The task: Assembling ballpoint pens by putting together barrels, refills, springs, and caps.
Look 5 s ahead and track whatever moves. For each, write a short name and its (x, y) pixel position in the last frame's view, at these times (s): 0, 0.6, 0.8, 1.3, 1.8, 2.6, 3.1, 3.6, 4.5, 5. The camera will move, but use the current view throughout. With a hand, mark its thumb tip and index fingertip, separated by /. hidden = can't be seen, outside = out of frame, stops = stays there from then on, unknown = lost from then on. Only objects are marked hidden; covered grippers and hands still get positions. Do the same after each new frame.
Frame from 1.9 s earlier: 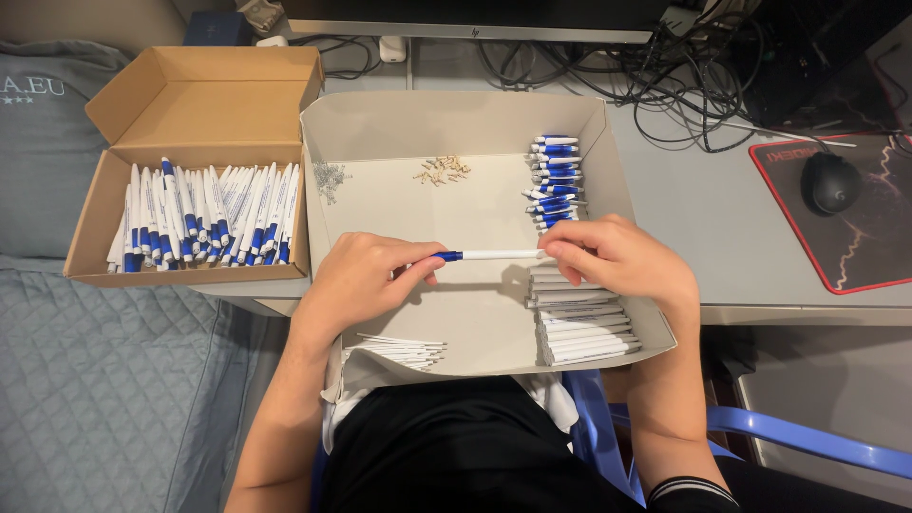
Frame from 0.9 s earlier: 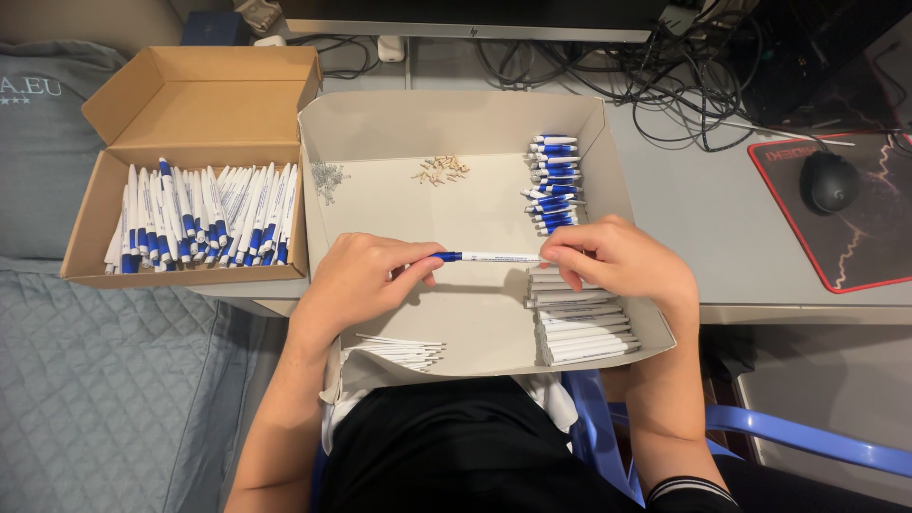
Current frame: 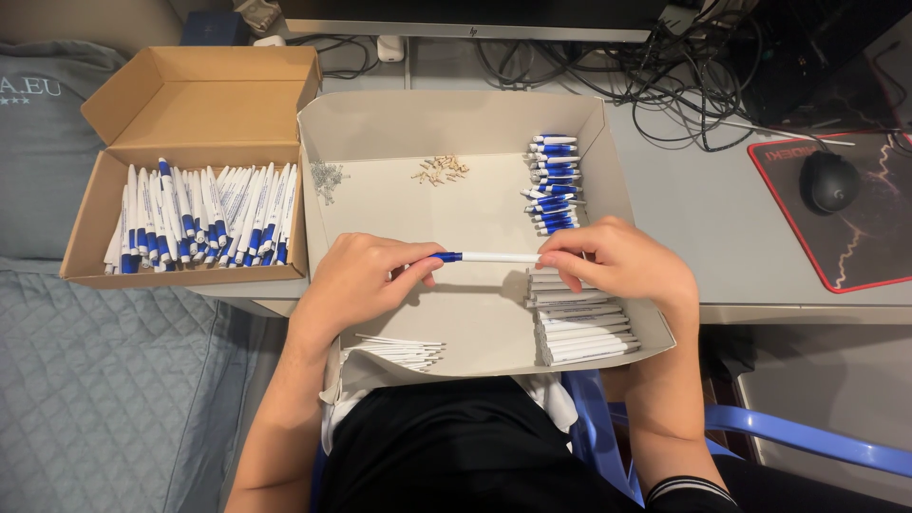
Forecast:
white pen barrel: (506, 256) (506, 257) (508, 254) (510, 248) (515, 237) (515, 237) (512, 246) (512, 248) (509, 257) (508, 258)
blue pen cap with clicker: (445, 256) (445, 256) (447, 255) (442, 252) (428, 238) (407, 206) (429, 126) (432, 152) hidden hidden
left hand: (431, 261)/(452, 251) (429, 262)/(452, 252) (430, 260)/(450, 252) (429, 256)/(442, 254) (416, 244)/(432, 236) (398, 219)/(406, 201) (418, 124)/(422, 123) (403, 140)/(408, 155) (529, 151)/(526, 142) (544, 162)/(532, 164)
right hand: (549, 256)/(540, 270) (550, 258)/(533, 268) (552, 258)/(537, 261) (554, 251)/(542, 255) (558, 244)/(543, 251) (562, 245)/(546, 251) (555, 252)/(549, 252) (555, 253)/(548, 253) (554, 257)/(551, 264) (552, 255)/(550, 264)

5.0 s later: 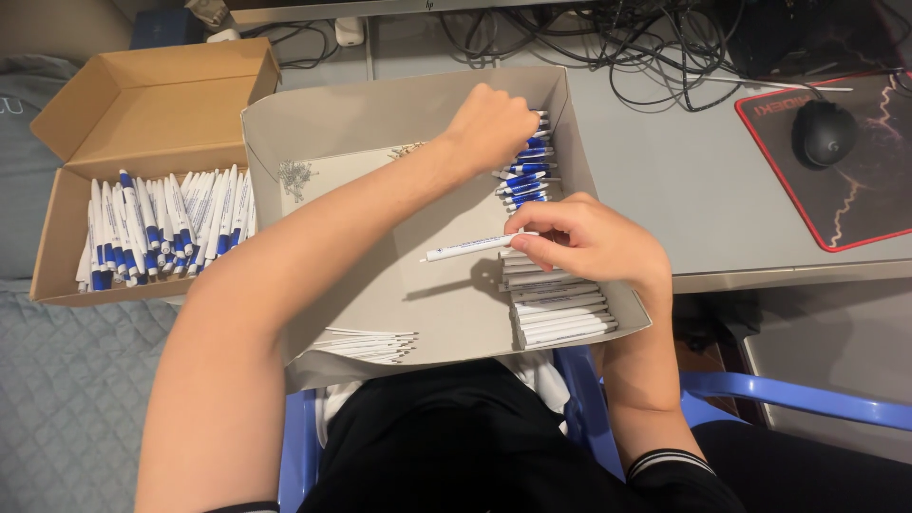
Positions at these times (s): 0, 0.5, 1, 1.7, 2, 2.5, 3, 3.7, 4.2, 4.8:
white pen barrel: (472, 247) (475, 233) (474, 231) (515, 249) (524, 244) (525, 246) (524, 246) (522, 247) (522, 253) (522, 254)
thin white ink refill: hidden hidden hidden (482, 252) (463, 250) (440, 254) (384, 315) (372, 331) (363, 330) (363, 330)
left hand: (517, 139)/(505, 142) (513, 183)/(476, 187) (418, 241)/(403, 249) (449, 252)/(446, 261) (410, 262)/(412, 262) (372, 270)/(363, 275) (339, 309)/(316, 317) (309, 333)/(316, 334) (468, 272)/(470, 265) (391, 238)/(387, 238)
right hand: (516, 241)/(517, 249) (523, 231)/(511, 239) (518, 234)/(505, 243) (505, 258)/(471, 243) (508, 251)/(473, 241) (509, 248)/(471, 239) (506, 250)/(473, 244) (507, 252)/(475, 247) (511, 260)/(495, 254) (505, 260)/(493, 257)

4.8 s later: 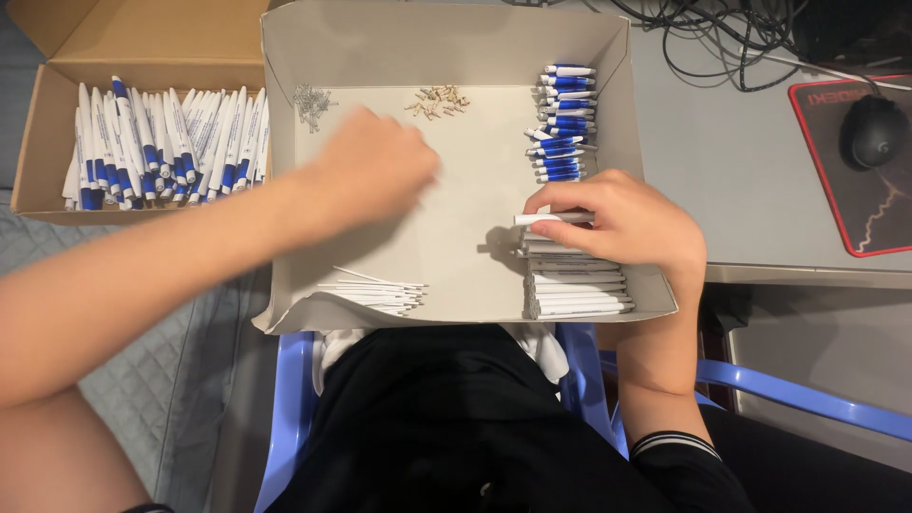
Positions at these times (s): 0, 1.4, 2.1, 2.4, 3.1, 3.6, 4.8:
left hand: (413, 185)/(408, 184) (216, 23)/(193, 60) (179, 143)/(145, 159) (177, 151)/(143, 181) (156, 151)/(120, 174) (149, 154)/(125, 175) (406, 208)/(410, 188)
right hand: (540, 221)/(526, 217) (566, 228)/(549, 222) (573, 305)/(565, 299) (573, 304)/(568, 299) (567, 300)/(560, 294) (563, 292)/(561, 289) (501, 214)/(471, 175)

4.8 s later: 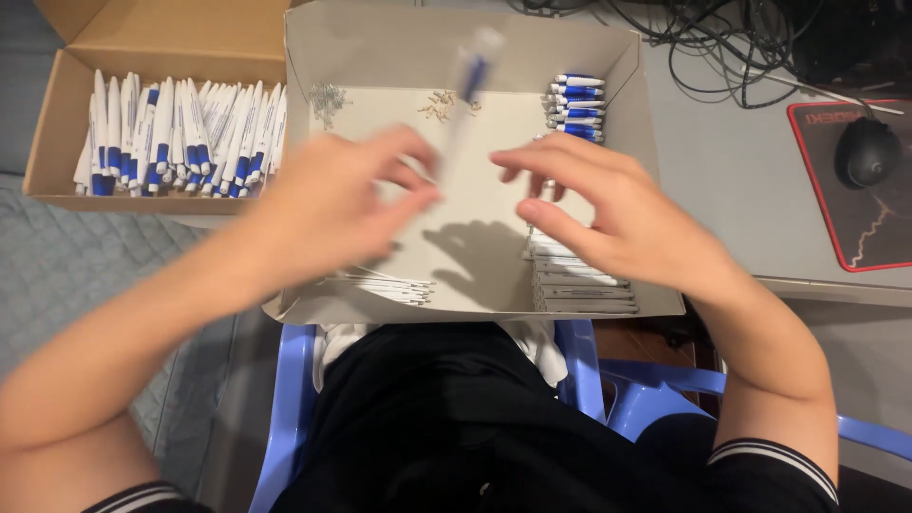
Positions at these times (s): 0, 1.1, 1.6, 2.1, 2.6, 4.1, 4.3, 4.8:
white and blue ballpoint pen: (462, 114) (507, 200) (500, 214) stops
left hand: (431, 196)/(434, 178) (434, 204)/(450, 194) (440, 222)/(457, 208) (440, 216)/(458, 193) (444, 231)/(462, 210) (450, 237)/(464, 211) (448, 229)/(461, 215) (444, 218)/(461, 207)
right hand: (523, 206)/(495, 167) (560, 208)/(530, 193) (556, 207)/(560, 243) (561, 209)/(565, 234) (562, 203)/(590, 254) (562, 201)/(590, 245) (560, 204)/(580, 248) (557, 211)/(552, 231)

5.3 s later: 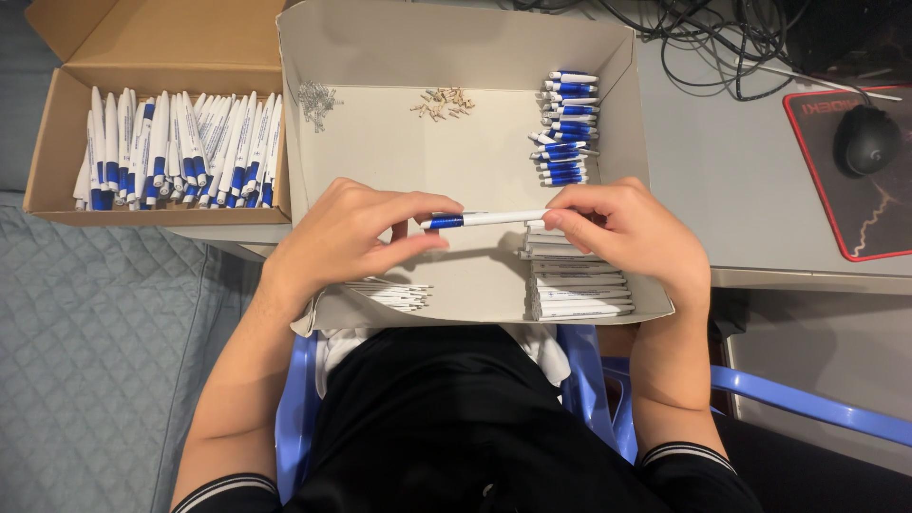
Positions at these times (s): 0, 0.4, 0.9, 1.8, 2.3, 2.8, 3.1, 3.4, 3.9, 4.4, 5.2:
left hand: (443, 240)/(460, 210) (440, 234)/(456, 212) (437, 228)/(449, 220) (440, 233)/(452, 214) (434, 222)/(446, 222) (436, 229)/(449, 206) (434, 222)/(442, 220) (435, 220)/(445, 219) (434, 228)/(447, 208) (432, 225)/(444, 214) (430, 219)/(440, 216)
right hand: (551, 212)/(547, 233) (554, 207)/(559, 245) (553, 218)/(542, 224) (552, 210)/(552, 237) (554, 221)/(543, 219) (553, 208)/(558, 242) (554, 219)/(548, 224) (554, 222)/(545, 219) (554, 209)/(554, 238) (552, 223)/(544, 217) (551, 220)/(529, 216)

